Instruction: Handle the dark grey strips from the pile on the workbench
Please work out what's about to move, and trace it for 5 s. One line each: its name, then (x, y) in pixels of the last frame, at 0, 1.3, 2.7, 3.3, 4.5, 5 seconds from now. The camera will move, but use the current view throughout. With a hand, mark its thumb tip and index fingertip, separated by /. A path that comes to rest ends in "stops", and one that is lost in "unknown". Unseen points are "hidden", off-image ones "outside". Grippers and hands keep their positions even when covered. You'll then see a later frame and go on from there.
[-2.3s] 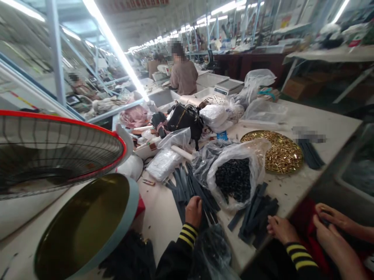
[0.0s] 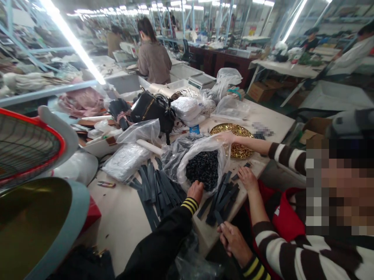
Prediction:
dark grey strip: (221, 222) (217, 234) (231, 252) (219, 241) (206, 239) (201, 230)
left hand: (202, 188)/(205, 189) (205, 217)/(201, 216) (203, 217)/(199, 219) (207, 225)/(205, 226) (204, 235)/(203, 233) (196, 221)/(193, 220)
right hand: (220, 222)/(218, 233) (211, 226)/(210, 236) (215, 228)/(210, 230) (210, 234)/(210, 243) (206, 240)/(204, 254) (204, 237)/(203, 247)

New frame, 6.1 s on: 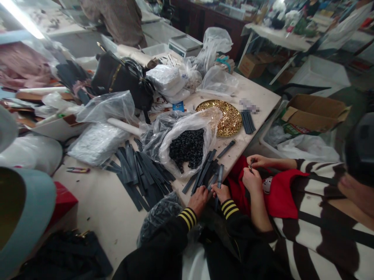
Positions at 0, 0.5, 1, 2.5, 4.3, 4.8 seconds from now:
dark grey strip: hidden (209, 187) (200, 195) (204, 211) hidden (181, 196)
left hand: (206, 196)/(209, 192) (207, 188)/(208, 186) (198, 193)/(197, 194) (192, 198)/(193, 197) unknown

